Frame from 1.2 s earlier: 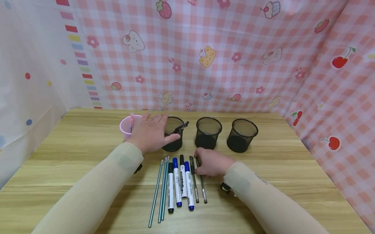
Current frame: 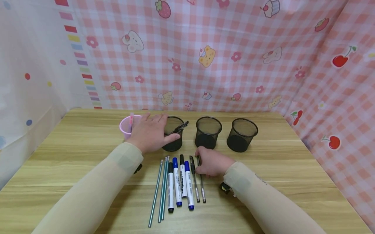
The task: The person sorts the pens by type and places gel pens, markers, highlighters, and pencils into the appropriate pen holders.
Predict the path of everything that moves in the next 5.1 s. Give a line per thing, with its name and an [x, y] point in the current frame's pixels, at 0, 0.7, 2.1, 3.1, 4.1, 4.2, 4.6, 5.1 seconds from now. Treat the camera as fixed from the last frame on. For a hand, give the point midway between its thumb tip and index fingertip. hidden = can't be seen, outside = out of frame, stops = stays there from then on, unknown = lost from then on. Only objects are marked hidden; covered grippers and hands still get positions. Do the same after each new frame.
black gel pen: [202, 179] [202, 179] [197, 159] [197, 146] [198, 135] [199, 133] [199, 128] [200, 124]
right hand: [195, 162] [195, 162] [196, 139] [201, 130] [209, 122] [210, 122] [213, 119] [213, 117]

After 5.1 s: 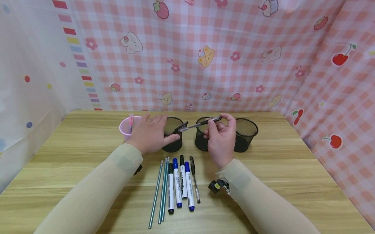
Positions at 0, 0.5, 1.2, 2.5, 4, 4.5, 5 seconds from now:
black gel pen: [200, 124] [195, 125] [188, 127] [179, 131] stops
right hand: [213, 117] [209, 118] [201, 121] [191, 124] [186, 122] [188, 123] [192, 126]

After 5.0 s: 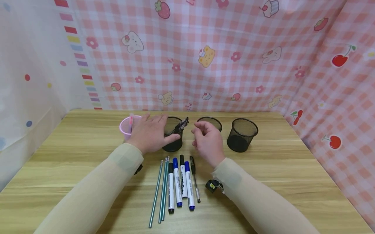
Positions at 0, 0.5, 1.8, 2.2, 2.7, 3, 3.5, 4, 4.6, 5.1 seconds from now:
right hand: [193, 126] [188, 138] [188, 159] stops

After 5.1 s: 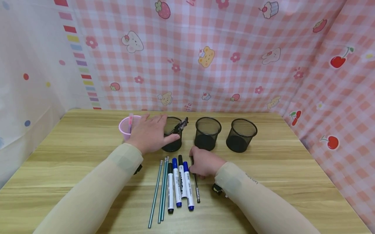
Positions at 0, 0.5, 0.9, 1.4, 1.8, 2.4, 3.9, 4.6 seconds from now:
black gel pen: [196, 179] [196, 180] [196, 177] [195, 171] [195, 166] [192, 156] [195, 135] [199, 126]
right hand: [189, 161] [189, 161] [189, 158] [190, 151] [190, 146] [192, 136] [207, 123] [212, 119]

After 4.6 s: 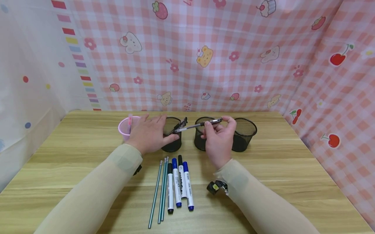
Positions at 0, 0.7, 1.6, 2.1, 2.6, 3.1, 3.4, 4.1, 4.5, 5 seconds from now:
black gel pen: [198, 125] [196, 125] [188, 128] [184, 129] [180, 130] [179, 130] [178, 130] stops
right hand: [211, 119] [209, 119] [201, 122] [197, 124] [193, 125] [190, 124] [188, 123] [185, 123] stops

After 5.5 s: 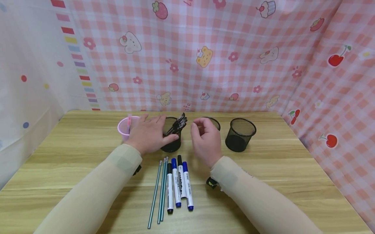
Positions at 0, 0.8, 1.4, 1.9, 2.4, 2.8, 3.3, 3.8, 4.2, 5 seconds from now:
teal pencil: [155, 194] [155, 194] [155, 194] [155, 194] [155, 194] [155, 194] [155, 194] [150, 194] [145, 191] [142, 187]
right hand: [191, 123] [199, 118] [199, 124] stops

